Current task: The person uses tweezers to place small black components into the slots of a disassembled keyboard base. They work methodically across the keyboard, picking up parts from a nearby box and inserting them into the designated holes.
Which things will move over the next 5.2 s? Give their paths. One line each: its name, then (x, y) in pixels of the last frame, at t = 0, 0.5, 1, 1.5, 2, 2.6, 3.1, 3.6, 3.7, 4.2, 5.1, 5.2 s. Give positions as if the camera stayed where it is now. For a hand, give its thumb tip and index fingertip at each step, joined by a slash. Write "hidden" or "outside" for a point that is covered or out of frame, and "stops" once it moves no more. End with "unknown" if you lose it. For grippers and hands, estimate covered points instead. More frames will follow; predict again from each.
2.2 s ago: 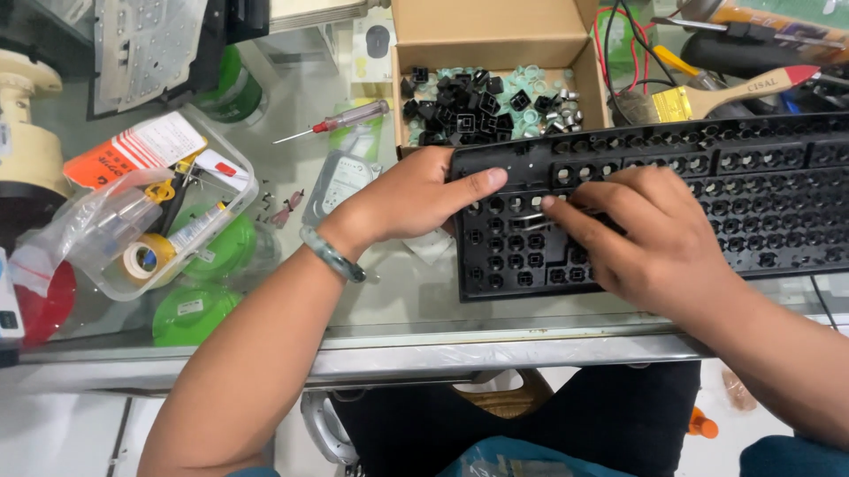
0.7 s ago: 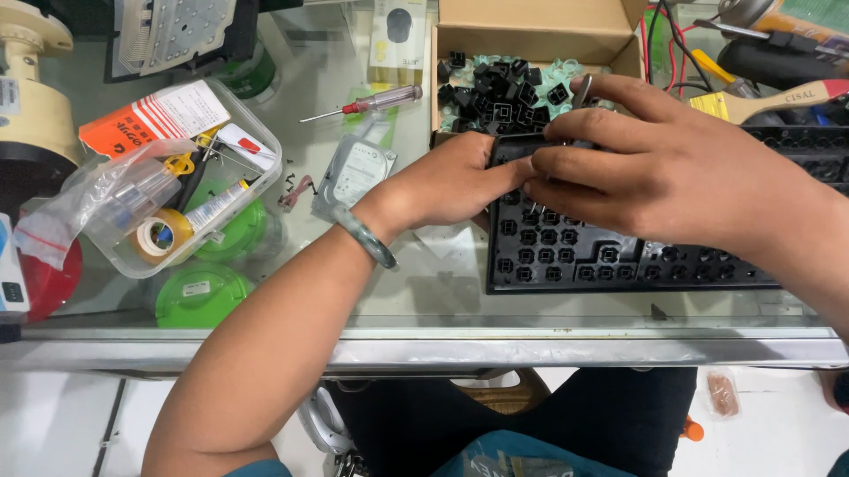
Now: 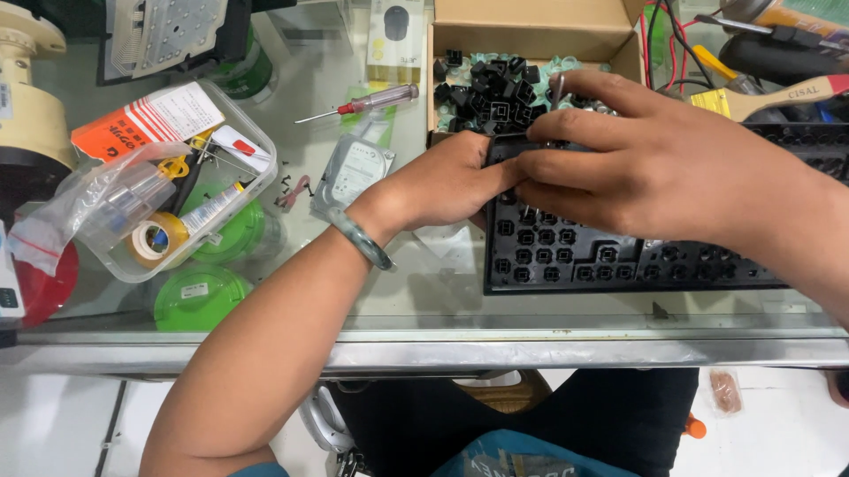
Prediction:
black keyboard base: (690, 215) (689, 214) (689, 214) (687, 214) (686, 216) (701, 212) (711, 211) stops
metal tweezers: (547, 148) (543, 145) (546, 145) (546, 145) (549, 152) (566, 275) (543, 272) (543, 275) (543, 274) (542, 271) (539, 263) (538, 261)
left hand: (545, 157)/(486, 188) (541, 157)/(492, 186) (543, 156)/(491, 186) (543, 156)/(495, 188) (544, 159)/(476, 181) (549, 174)/(494, 197) (548, 175)/(504, 200) (548, 179)/(519, 206) (549, 179)/(512, 207) (546, 177)/(524, 207) (546, 176)/(526, 205) (545, 178)/(515, 209)
right hand: (551, 183)/(530, 176) (551, 174)/(526, 173) (551, 175)/(528, 170) (545, 173)/(530, 171) (559, 171)/(530, 167) (564, 291)/(577, 271) (536, 286)/(553, 268) (536, 285)/(550, 269) (536, 286)/(549, 270) (537, 283)/(550, 267) (537, 283)/(547, 260) (537, 281)/(539, 264)

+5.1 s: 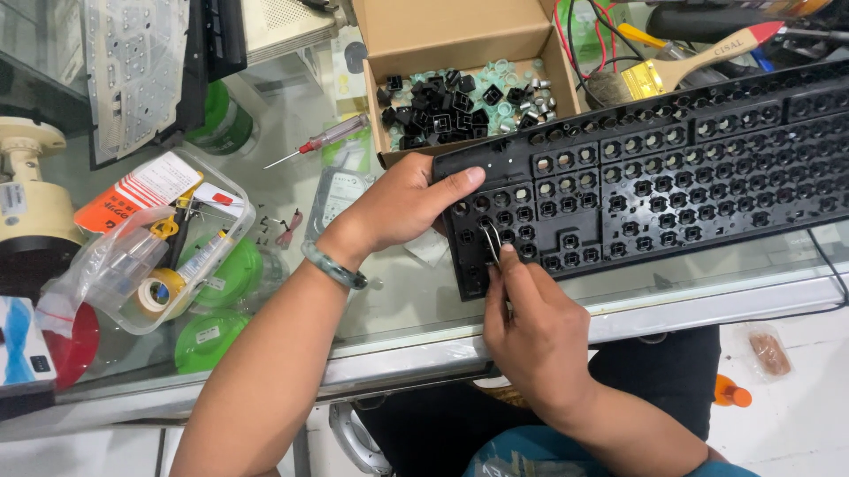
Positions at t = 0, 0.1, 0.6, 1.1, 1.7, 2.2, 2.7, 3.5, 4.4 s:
black keyboard base: (654, 178) (653, 178) (657, 186) (651, 197) (651, 197) (651, 197) (643, 223) (639, 171) (645, 176)
metal tweezers: (496, 254) (494, 252) (578, 250) (580, 243) (570, 244) (584, 240) (562, 283) (519, 282) (517, 290)
left hand: (481, 174)/(472, 203) (481, 175)/(462, 208) (482, 186)/(402, 200) (435, 208)/(418, 225) (394, 270)/(396, 250) (419, 108)/(405, 94) (492, 247)/(461, 180) (498, 224)/(466, 185) (483, 212)/(467, 197)
right hand: (498, 272)/(502, 250) (497, 271)/(496, 255) (579, 270)/(590, 243) (587, 259)/(588, 241) (581, 258)/(585, 235) (588, 257)/(603, 231) (561, 295)/(574, 280) (517, 297)/(529, 282) (515, 301)/(527, 286)

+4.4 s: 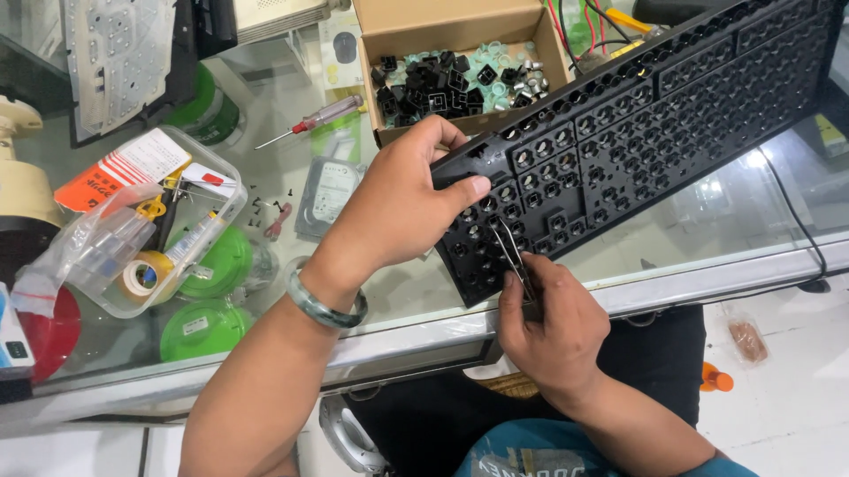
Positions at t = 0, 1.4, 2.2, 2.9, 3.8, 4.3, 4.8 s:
black keyboard base: (639, 143) (633, 147) (628, 147) (628, 147) (619, 152) (622, 155) (623, 178)
metal tweezers: (516, 262) (513, 261) (514, 262) (512, 262) (512, 266) (540, 335) (535, 395)
left hand: (482, 183)/(466, 168) (462, 171)/(468, 167) (455, 169)/(461, 172) (457, 171)/(461, 172) (463, 176)/(468, 174) (471, 168)/(469, 176) (456, 190)/(500, 206)
right hand: (514, 273)/(526, 258) (513, 274)/(520, 258) (514, 274)/(520, 259) (516, 276)/(518, 259) (515, 278)/(517, 265) (511, 333)/(542, 283) (544, 316)/(568, 342)

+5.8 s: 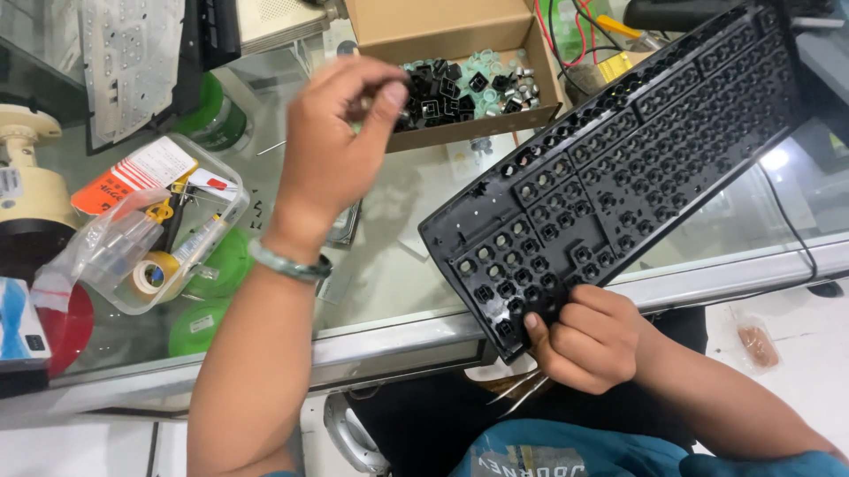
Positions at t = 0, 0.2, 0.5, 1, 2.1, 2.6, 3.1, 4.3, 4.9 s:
black keyboard base: (617, 178) (608, 174) (598, 162) (608, 156) (609, 156) (610, 159) (607, 157) (612, 156) (615, 155)
metal tweezers: (523, 390) (512, 381) (500, 363) (555, 252) (523, 258) (520, 260) (532, 270) (545, 251) (538, 249)
left hand: (405, 97)/(415, 88) (451, 186)/(479, 172) (456, 189)/(482, 172) (452, 194)/(466, 155) (457, 203)/(480, 183) (457, 205)/(483, 184) (462, 180)/(475, 188) (488, 186)/(479, 141) (489, 198)/(483, 158)
right hand: (529, 315)/(556, 341) (519, 305)/(534, 331) (505, 304)/(507, 306) (551, 262)/(557, 248) (526, 267)/(533, 254) (523, 272)/(529, 258) (534, 278)/(538, 268) (548, 255)/(554, 243) (543, 256)/(547, 247)

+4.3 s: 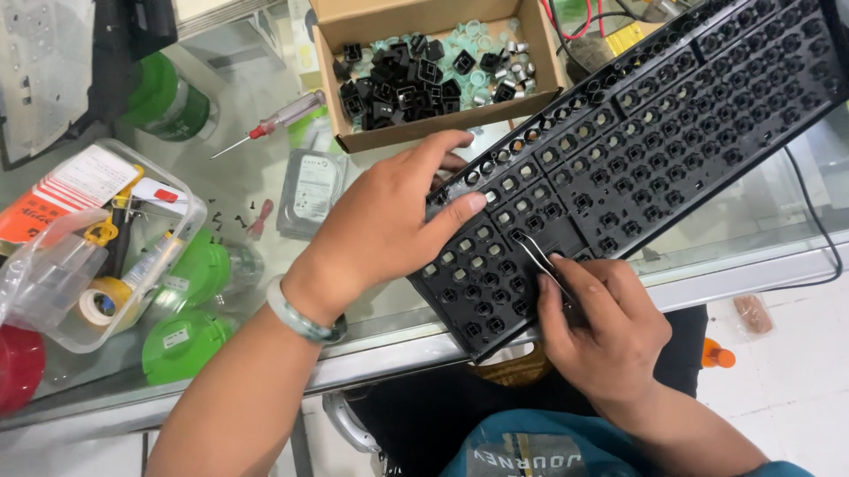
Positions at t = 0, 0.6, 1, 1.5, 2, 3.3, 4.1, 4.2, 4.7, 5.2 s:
metal tweezers: (545, 266) (538, 264) (534, 265) (560, 252) (557, 251) (576, 241) stops
left hand: (479, 198)/(467, 138) (481, 209)/(473, 156) stops
right hand: (549, 271)/(556, 257) (544, 272)/(549, 263) (544, 275)/(546, 263) (565, 261)/(572, 247) (562, 259)/(569, 244) (580, 247)/(589, 235) stops

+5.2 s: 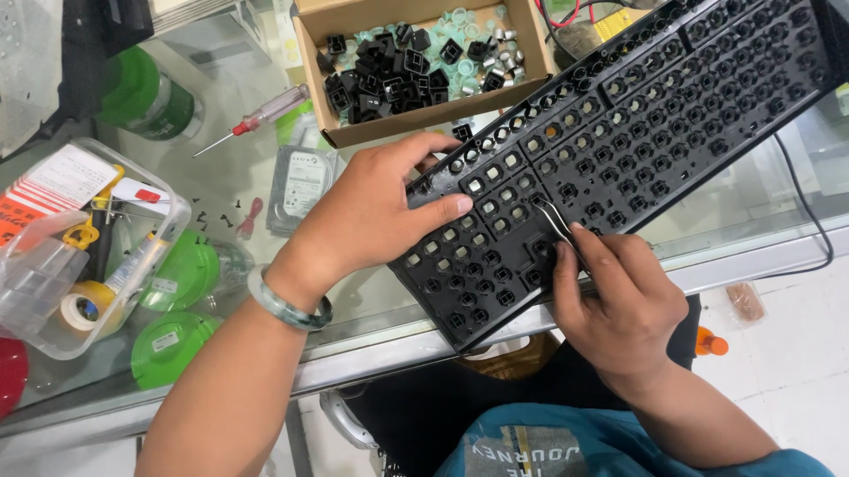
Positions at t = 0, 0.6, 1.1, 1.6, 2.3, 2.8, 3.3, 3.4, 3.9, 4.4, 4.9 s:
metal tweezers: (561, 231) (596, 229) (597, 223) (596, 220) (619, 207) (615, 198) (610, 194) (610, 193) (641, 182) (634, 183) (634, 182)
right hand: (568, 240)/(574, 226) (598, 237)/(607, 224) (602, 230)/(612, 217) (601, 227)/(607, 217) (627, 212)/(633, 199) (620, 203)/(625, 193) (618, 201)/(619, 193) (618, 201)/(618, 193) (643, 189)/(650, 178) (640, 186)/(644, 176) (638, 186)/(642, 176)

